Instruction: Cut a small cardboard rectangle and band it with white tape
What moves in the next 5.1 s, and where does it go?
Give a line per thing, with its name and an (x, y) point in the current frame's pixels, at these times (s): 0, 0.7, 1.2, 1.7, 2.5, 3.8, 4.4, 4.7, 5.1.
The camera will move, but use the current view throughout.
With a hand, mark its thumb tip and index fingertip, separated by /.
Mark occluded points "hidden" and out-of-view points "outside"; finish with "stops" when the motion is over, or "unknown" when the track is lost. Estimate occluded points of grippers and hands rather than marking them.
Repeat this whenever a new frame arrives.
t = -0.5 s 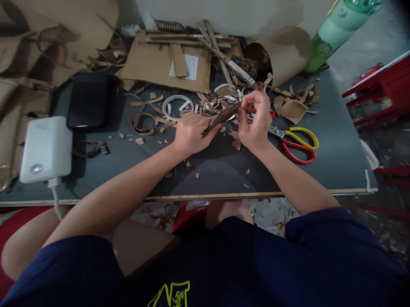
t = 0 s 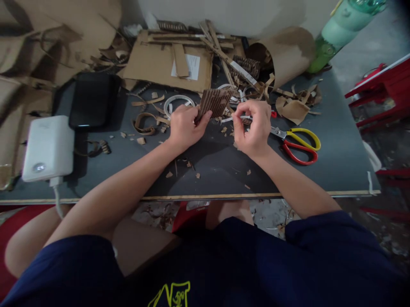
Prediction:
small ribbed corrugated cardboard piece: (215, 102) (223, 111) stops
left hand: (211, 113)/(198, 126) (214, 118)/(213, 116) (218, 118)/(202, 131) (219, 121)/(201, 131) (220, 125)/(207, 134) (218, 122)/(215, 117) (218, 124)/(217, 116) (218, 124)/(216, 118) (218, 124)/(213, 123)
right hand: (237, 116)/(236, 111) (238, 111)/(237, 110) (243, 109)/(240, 110) (233, 112)/(233, 101) (237, 111)/(233, 102) (237, 116)/(239, 100) (238, 116)/(236, 107) (237, 116)/(231, 111) (239, 115)/(239, 104)

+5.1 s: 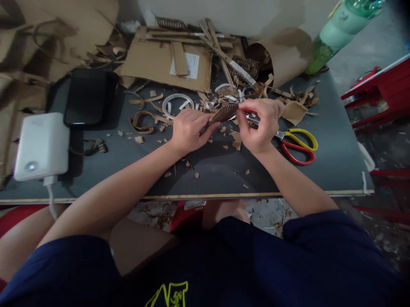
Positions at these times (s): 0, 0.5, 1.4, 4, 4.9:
small smooth cardboard rectangle: hidden hidden hidden (164, 46) (216, 133)
left hand: (218, 124)/(213, 122) (219, 124)/(213, 121) (214, 116)/(203, 127) (171, 88)/(153, 24) (216, 135)/(223, 121)
right hand: (238, 115)/(239, 104) (239, 114)/(239, 101) (237, 117)/(234, 104) (232, 112)/(230, 104) (237, 108)/(234, 115)

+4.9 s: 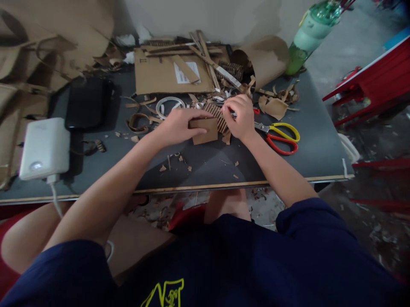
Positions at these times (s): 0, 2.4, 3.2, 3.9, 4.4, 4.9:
small smooth cardboard rectangle: (205, 130) (193, 133) stops
medium creased cardboard rectangle: hidden hidden hidden (216, 108) (195, 115) (187, 90)
left hand: (205, 133)/(211, 120) (185, 113)/(190, 110) (184, 111)/(190, 111) (148, 84)/(170, 93) (187, 108)/(193, 106) (181, 101)/(188, 99)

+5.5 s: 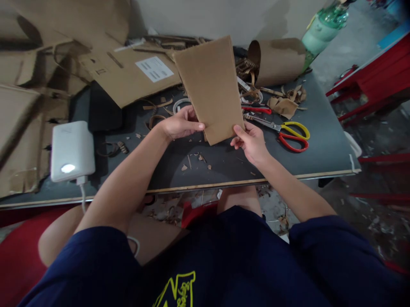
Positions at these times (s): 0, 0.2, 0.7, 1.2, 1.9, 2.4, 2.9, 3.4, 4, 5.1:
medium creased cardboard rectangle: (211, 90) (215, 93) (218, 88) (223, 98) (224, 102) (211, 107) (213, 112) (211, 109) (215, 116) (214, 119)
scissors with red and yellow handles: (286, 132) (286, 132) (286, 132) (286, 132) (286, 132) (286, 132) (283, 134) (280, 141) (267, 143) (264, 146)
left hand: (207, 129)/(206, 117) (205, 123)/(204, 123) (206, 116)/(201, 121) (210, 119)/(206, 119) (210, 111)/(207, 116) (205, 114)/(202, 103) (210, 119)/(205, 110) (209, 115)/(204, 106) (211, 121)/(208, 114) (212, 125)/(208, 119)
right hand: (233, 126)/(234, 128) (231, 126)/(233, 131) (232, 126)/(233, 132) (227, 130)/(230, 134) (218, 140)/(221, 140) (253, 133)/(251, 130) (294, 143)/(288, 134) (277, 154)/(267, 150) (261, 155)/(257, 153) (262, 155)/(274, 159)

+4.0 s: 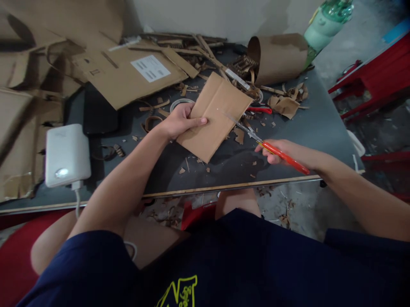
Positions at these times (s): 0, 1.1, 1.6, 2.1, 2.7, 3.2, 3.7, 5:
medium creased cardboard rectangle: (213, 117) (212, 121) (213, 121) (197, 103) (207, 110) (209, 111) (216, 133) (216, 133)
scissors with red and yellow handles: (266, 146) (264, 147) (265, 148) (286, 147) (310, 138) stops
red utility knife: (259, 109) (259, 109) (259, 109) (259, 109) (256, 107) (269, 90) (255, 114) (228, 114)
left hand: (209, 123)/(206, 115) (209, 127)/(206, 120) (209, 128)/(204, 124) (194, 111)/(189, 106) (203, 112)/(197, 107) (208, 108)/(204, 107) (217, 128)/(215, 129) (217, 127)/(213, 131)
right hand: (260, 158)/(257, 155) (262, 157)/(274, 161) (256, 152)/(272, 160) (276, 157)/(281, 157) (266, 117)/(268, 106) (272, 105)/(277, 94) (252, 120)/(249, 114) (231, 118)/(229, 114)

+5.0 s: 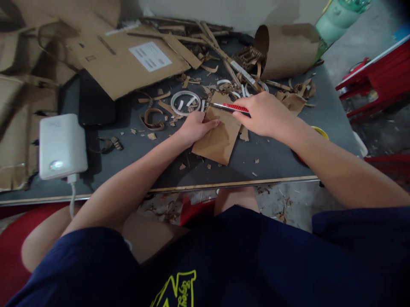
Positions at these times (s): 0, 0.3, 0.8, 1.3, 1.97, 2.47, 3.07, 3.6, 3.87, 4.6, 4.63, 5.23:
medium creased cardboard rectangle: (218, 129) (219, 130) (219, 128) (219, 128) (218, 128) (211, 94) (214, 123) (215, 126) (216, 126) stops
red utility knife: (234, 108) (233, 109) (246, 109) (262, 129) (291, 94) (287, 84) (234, 151) (220, 136) (218, 138) (233, 142) (233, 142) (241, 141)
right hand: (235, 113)/(232, 110) (235, 115)/(233, 113) (246, 116)/(243, 113) (262, 134)/(258, 130) (277, 105)/(274, 106) (245, 106)/(271, 107) (230, 165)/(242, 163) (224, 137)/(225, 134) (226, 139)/(220, 133) (235, 142)/(231, 140) (235, 142)/(231, 140) (243, 142)/(235, 139)

